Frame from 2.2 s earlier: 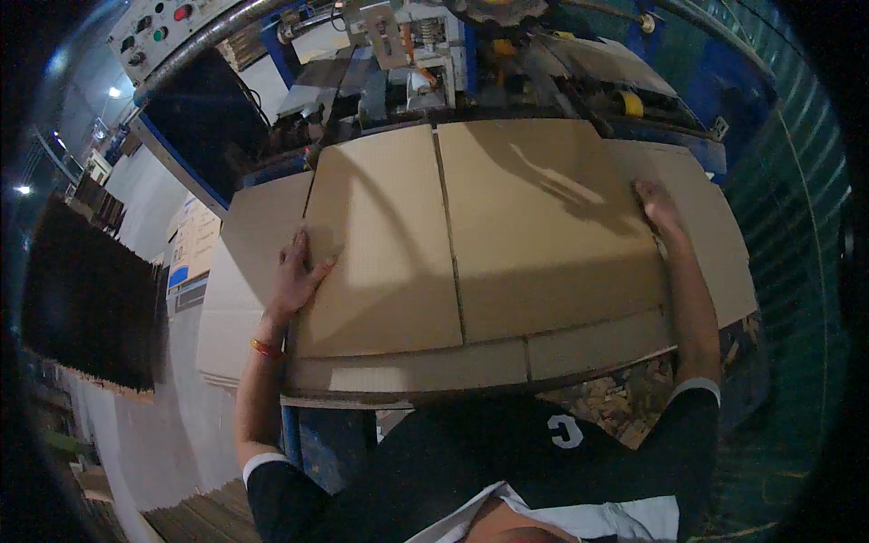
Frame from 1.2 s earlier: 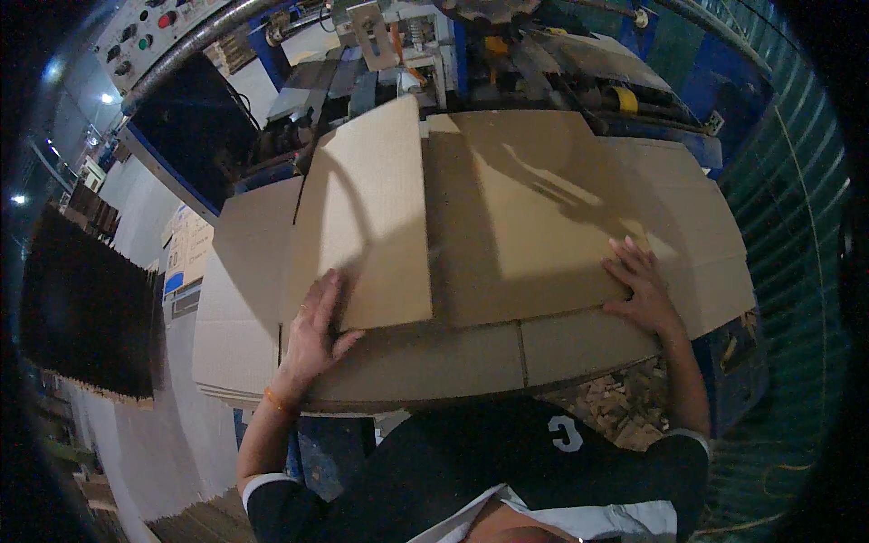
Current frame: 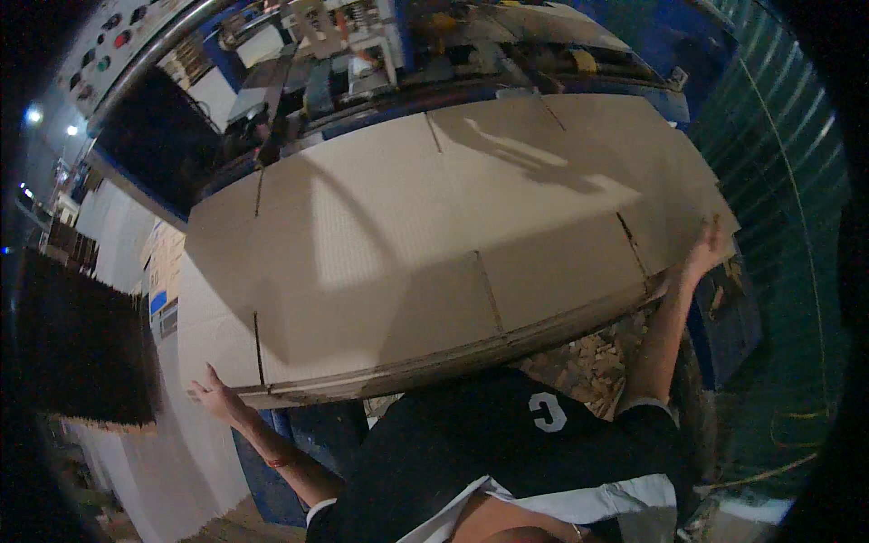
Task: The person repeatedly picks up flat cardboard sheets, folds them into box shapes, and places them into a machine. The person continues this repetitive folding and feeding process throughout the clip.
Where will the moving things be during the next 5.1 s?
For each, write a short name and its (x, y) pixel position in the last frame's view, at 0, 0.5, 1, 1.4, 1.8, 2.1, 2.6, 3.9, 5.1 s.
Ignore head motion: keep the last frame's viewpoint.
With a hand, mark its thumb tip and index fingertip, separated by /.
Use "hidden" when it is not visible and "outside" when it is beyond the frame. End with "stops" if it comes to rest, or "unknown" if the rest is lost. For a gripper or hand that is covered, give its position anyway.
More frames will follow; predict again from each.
brown cardboard box sheet: (441, 238) (421, 272) (437, 251) (437, 231) (444, 222) (442, 221) (434, 226) hidden hidden
brown cardboard box sheet: hidden hidden (208, 299) (208, 299) (208, 299) (208, 299) (208, 299) (399, 257) (431, 257)
left hand: (206, 371)/(195, 379) (187, 374)/(181, 362) (326, 375)/(329, 341) (290, 337)/(286, 299) (257, 222)/(259, 227) (268, 228)/(266, 234) (362, 348)/(336, 286) (226, 376)/(207, 389) (343, 364)/(360, 331)
right hand: (703, 224)/(715, 219) (739, 264)/(761, 242) (563, 339)/(545, 331) (613, 217)/(611, 200) (615, 154)/(613, 161) (604, 162)/(607, 162) (602, 287)/(601, 229) (682, 248)/(698, 239) (585, 331)/(572, 318)

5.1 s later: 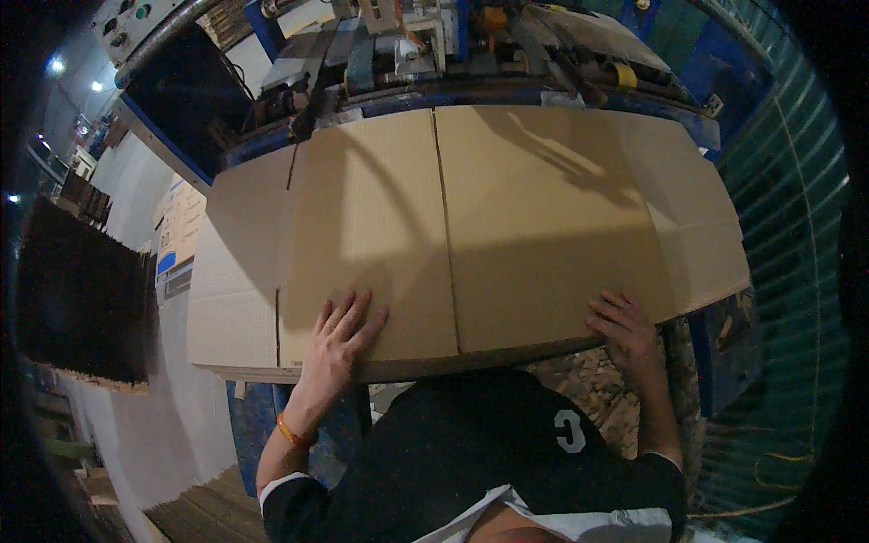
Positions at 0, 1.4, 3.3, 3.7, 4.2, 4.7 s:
brown cardboard box sheet: (238, 265) (494, 215) (426, 87) (340, 43) hidden hidden
brown cardboard box sheet: hidden hidden (447, 232) (424, 239) (415, 223) (468, 226)
left hand: (360, 340)/(383, 309) (215, 319)/(193, 312) (361, 170)/(344, 131) (227, 330)/(205, 349) (192, 319)/(186, 316) (324, 334)/(330, 305)
right hand: (601, 333)/(591, 319) (700, 254)/(716, 255) (556, 168)/(552, 138) (699, 265)/(710, 251) (740, 228)/(739, 223) (638, 319)/(638, 304)

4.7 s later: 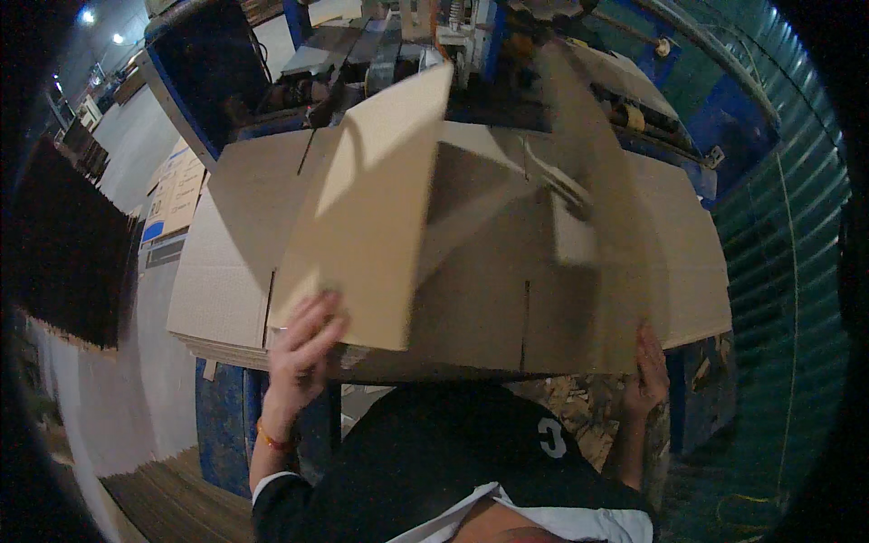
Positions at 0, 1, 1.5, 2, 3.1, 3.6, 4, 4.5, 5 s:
brown cardboard box sheet: (475, 251) (457, 231) (471, 146) (477, 146) hidden hidden hidden hidden hidden
brown cardboard box sheet: (228, 251) (228, 251) (228, 251) (228, 251) (493, 247) (470, 262) (465, 227) (460, 144) (485, 70)
left hand: (314, 341)/(325, 314) (342, 318)/(368, 285) (369, 168)/(382, 134) (220, 261)/(192, 251) (164, 297)/(163, 282) (313, 346)/(324, 315) (334, 307)/(355, 273) (349, 177)/(362, 139) (190, 285)/(161, 283)
right hand: (628, 364)/(630, 350) (583, 350)/(579, 310) (564, 207)/(572, 173) (575, 229)/(600, 206) (724, 293)/(732, 288) (571, 374)/(564, 360) (556, 339)/(554, 307) (536, 210)/(542, 171) (673, 294)/(700, 308)

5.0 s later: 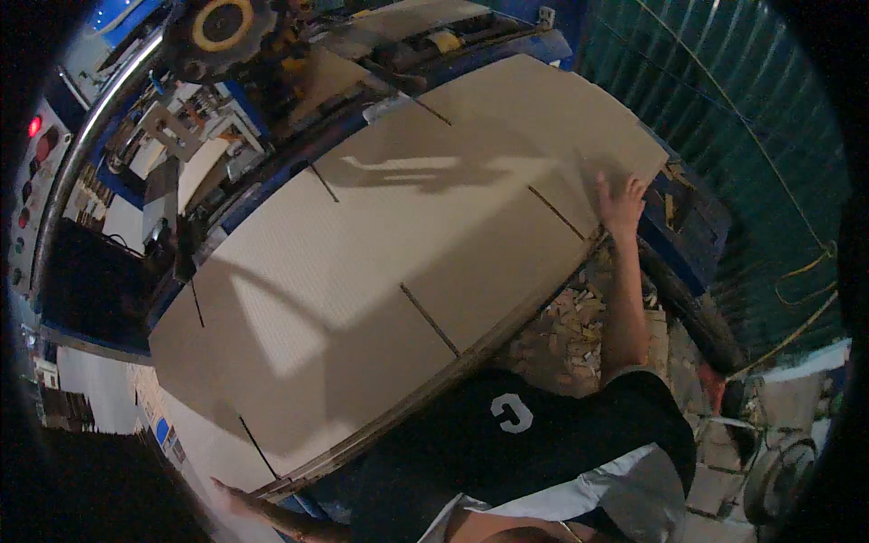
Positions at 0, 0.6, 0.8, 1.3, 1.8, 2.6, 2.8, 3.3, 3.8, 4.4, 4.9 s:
brown cardboard box sheet: (380, 258) (349, 278) (366, 300) (354, 295) (312, 231) (185, 169) hidden hidden hidden hidden hidden
brown cardboard box sheet: hidden (424, 373) (424, 373) (424, 373) (424, 373) (424, 373) (357, 285) (360, 297) (364, 291) (303, 211) (298, 189)
left hand: (205, 462)/(187, 476) (210, 506)/(199, 494) (211, 487)/(208, 475) (319, 434)/(312, 401) (269, 350)/(256, 313) (233, 470)/(216, 487) (228, 473)/(213, 488) (212, 484)/(205, 474) (322, 436)/(318, 404) (260, 324)/(246, 292) (226, 288)/(205, 265)
right hand: (590, 173)/(628, 164) (643, 138)/(643, 128) (650, 182)/(657, 154) (523, 315)/(495, 314) (457, 231)/(431, 194) (601, 185)/(619, 168) (610, 177)/(624, 162) (654, 176)/(664, 154) (545, 297)/(523, 295) (455, 188)/(439, 165) (408, 169)/(410, 154)

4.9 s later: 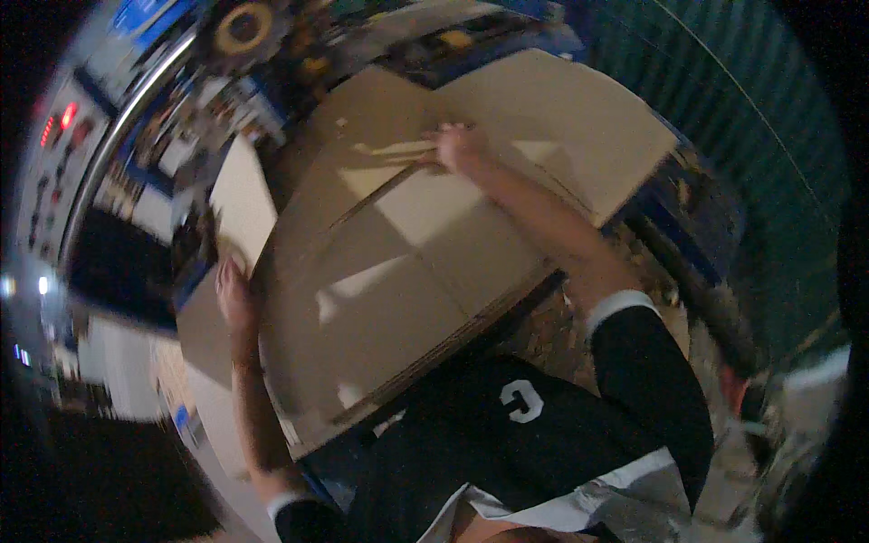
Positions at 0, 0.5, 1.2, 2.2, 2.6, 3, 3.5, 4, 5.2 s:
brown cardboard box sheet: (319, 176) (328, 114) hidden hidden hidden hidden hidden hidden hidden
brown cardboard box sheet: (401, 265) (401, 265) (388, 237) (341, 296) (365, 273) (380, 281) (357, 240) (327, 176) hidden
brown cardboard box sheet: hidden hidden hidden hidden hidden (217, 387) (217, 387) (217, 387) (377, 231)
left hand: (250, 270)/(231, 248) (233, 387)/(205, 395) (228, 435)/(214, 434) (189, 467)/(180, 474) (217, 449)/(212, 442) (334, 418)/(323, 391) (317, 362)/(308, 328) (263, 256)/(246, 229) (218, 427)/(207, 427)
right hand: (424, 159)/(427, 145) (589, 170)/(610, 156) (590, 168)/(615, 165) (632, 135)/(650, 124) (654, 142)/(664, 123) (550, 291)/(533, 287) (492, 252)/(467, 231) (411, 165)/(396, 151) (616, 147)/(628, 142)

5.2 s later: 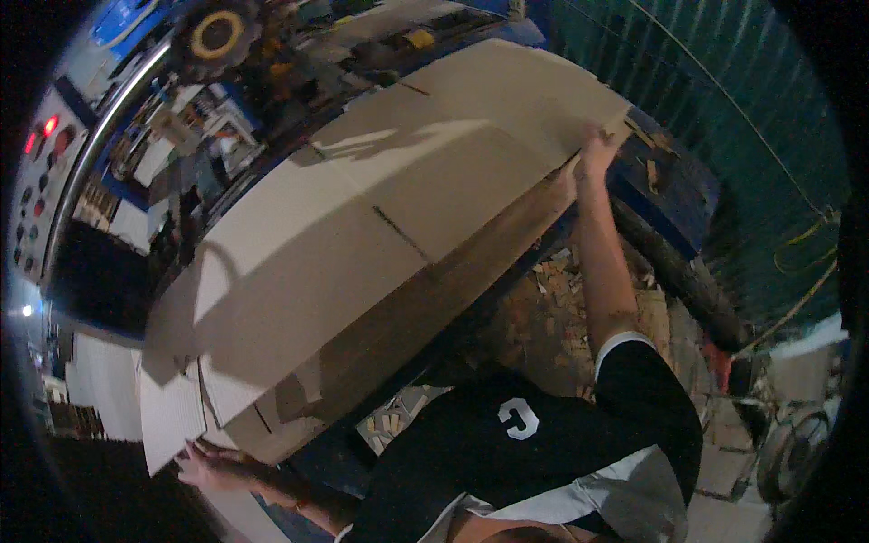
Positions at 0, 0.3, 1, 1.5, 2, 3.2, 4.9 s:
brown cardboard box sheet: (346, 217) (335, 267) (343, 266) (298, 181) (275, 119) hidden hidden
brown cardboard box sheet: (401, 315) (401, 315) (401, 315) (401, 315) (401, 315) (365, 250) hidden
brown cardboard box sheet: hidden hidden hidden hidden hidden (200, 373) (312, 260)
left hand: (198, 441)/(188, 441) (211, 439)/(207, 431) (295, 410)/(293, 374) (247, 297)/(226, 270) (214, 442)/(208, 455) (320, 386)/(315, 354) (200, 452)/(191, 453)
right hand: (587, 125)/(599, 120) (620, 120)/(623, 94) (521, 257)/(496, 238) (427, 157)/(412, 143) (554, 119)/(574, 102) (515, 257)/(493, 250) (612, 97)/(613, 83)

